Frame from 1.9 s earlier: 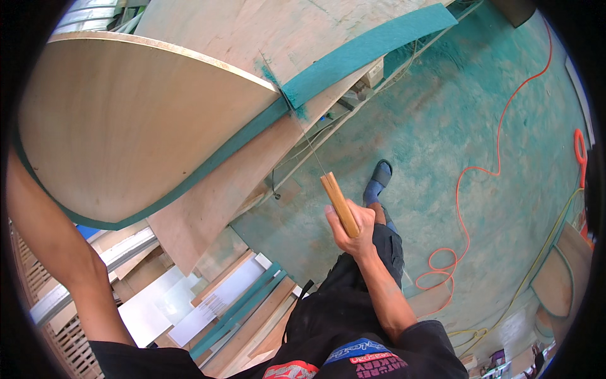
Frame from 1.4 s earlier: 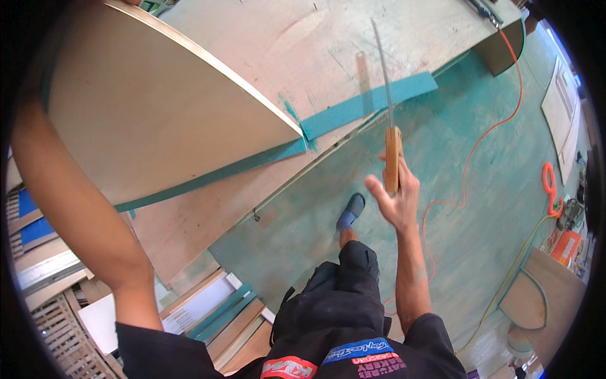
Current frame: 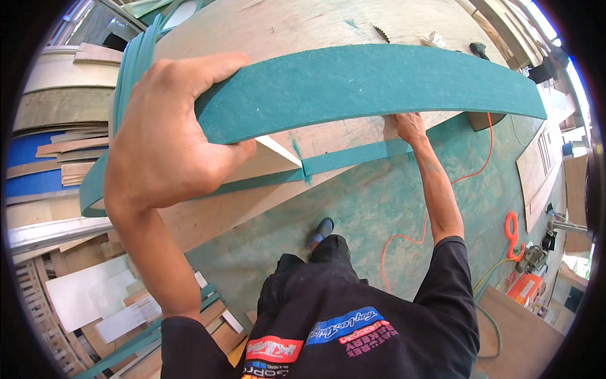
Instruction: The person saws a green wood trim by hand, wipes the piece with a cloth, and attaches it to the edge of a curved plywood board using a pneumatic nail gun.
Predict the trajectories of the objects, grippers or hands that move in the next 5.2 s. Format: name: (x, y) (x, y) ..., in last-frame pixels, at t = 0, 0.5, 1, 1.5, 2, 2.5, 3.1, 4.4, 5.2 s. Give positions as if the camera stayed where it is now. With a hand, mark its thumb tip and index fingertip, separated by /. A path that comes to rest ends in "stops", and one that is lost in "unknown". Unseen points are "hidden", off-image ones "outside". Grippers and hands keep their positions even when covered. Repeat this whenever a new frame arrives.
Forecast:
curved plywood board with green trim: (241, 163) (191, 177) (170, 195) (179, 190) (174, 187) (176, 174) (181, 166) (213, 240) (193, 247)
short green trim offcut: (365, 153) (356, 151) (339, 149) (416, 157) (421, 106) (417, 97) stops
left hand: (225, 137)/(237, 79) (178, 132)/(181, 68) (125, 169)/(117, 94) (210, 114)/(207, 63) (182, 105)/(150, 110) (122, 181)/(94, 155) (106, 184)/(89, 180) (188, 181)/(185, 180) (223, 320)/(219, 311)
right hand: (398, 120)/(393, 109) (360, 155)/(347, 144) (338, 156)/(325, 152) (416, 158)/(411, 144) (413, 116)/(424, 96) (361, 152)/(360, 149) (291, 164)/(294, 162) (278, 300)/(281, 299) (276, 311)/(269, 294)

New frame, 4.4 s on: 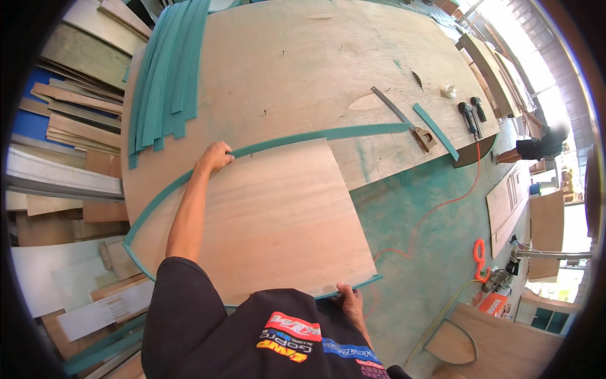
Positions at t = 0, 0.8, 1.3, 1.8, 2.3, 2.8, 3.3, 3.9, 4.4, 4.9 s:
hand saw with wooden handle: (405, 120) (405, 120) (405, 120) (405, 120) (405, 120) (405, 122) (420, 140) (339, 214) (328, 219) (326, 213)
curved plywood board with green trim: (265, 223) (258, 224) (280, 219) (258, 168) (344, 146) (366, 135) (354, 142) (313, 158) hidden hidden
left hand: (233, 158)/(228, 157) (292, 307)/(280, 299) (265, 279)/(234, 276) (180, 115)/(146, 147) (371, 120)/(322, 48) (369, 129)/(355, 76) (366, 114)/(370, 65) (387, 127)/(391, 57) unknown
right hand: (340, 282)/(337, 284) (355, 287)/(332, 277) (332, 295)/(312, 273) (386, 213)/(380, 211) (424, 166)/(427, 164) (418, 141)/(424, 134) (425, 164)/(423, 169) (328, 252)/(331, 248) (323, 249)/(326, 251) (325, 242)/(328, 246)

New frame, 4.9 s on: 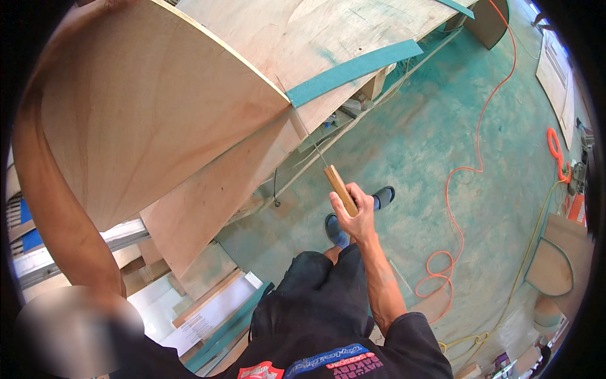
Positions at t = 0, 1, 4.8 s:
hand saw with wooden handle: (320, 154) (321, 161) (318, 170)
right hand: (334, 195)/(343, 199) (335, 203)/(344, 204) (327, 213)/(333, 206)

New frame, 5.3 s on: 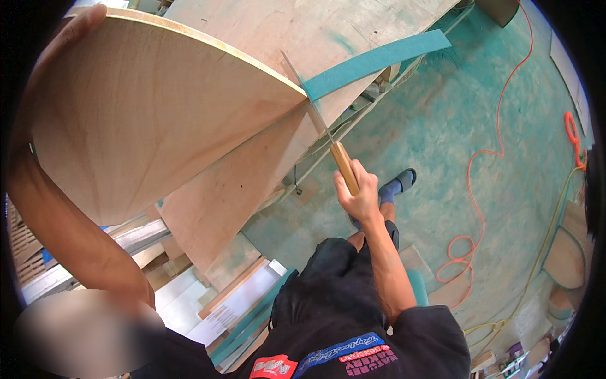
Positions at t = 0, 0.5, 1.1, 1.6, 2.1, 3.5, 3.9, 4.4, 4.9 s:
hand saw with wooden handle: (325, 128) (333, 148) (330, 140) (330, 144) (341, 173) (336, 163) (339, 171) (330, 148) (323, 131)
left hand: (119, 7)/(87, 9) (118, 5)/outside unknown
right hand: (338, 174)/(348, 176) (345, 194)/(350, 192) (341, 186)/(349, 188) (344, 196)/(352, 197) (349, 211)/(356, 211) (346, 206)/(351, 203) (349, 213)/(351, 205) (340, 194)/(346, 192) (335, 185)/(340, 180)

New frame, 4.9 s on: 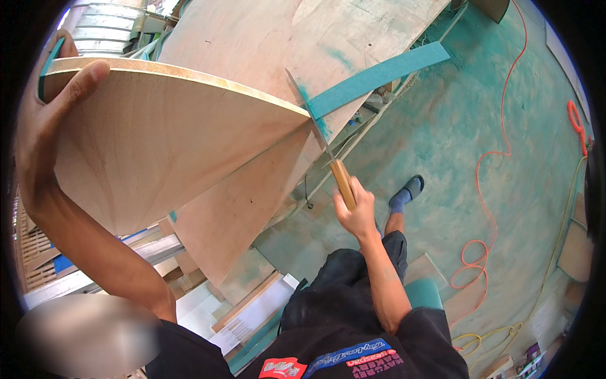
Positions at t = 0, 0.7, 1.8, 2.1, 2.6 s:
hand saw with wooden handle: (327, 146) (328, 148) (330, 156) (334, 174) (326, 146)
curved plywood board with green trim: (161, 140) (159, 138) (164, 161) (157, 169) (163, 155)
left hand: (99, 82)/(64, 51) (105, 73)/(72, 51) (107, 119)/(63, 89) (100, 122)/(55, 95) (110, 102)/(74, 72)
right hand: (341, 197)/(345, 193) (343, 203)/(347, 197) (342, 206)/(349, 205) (346, 220)/(353, 218) (339, 193)/(342, 186)

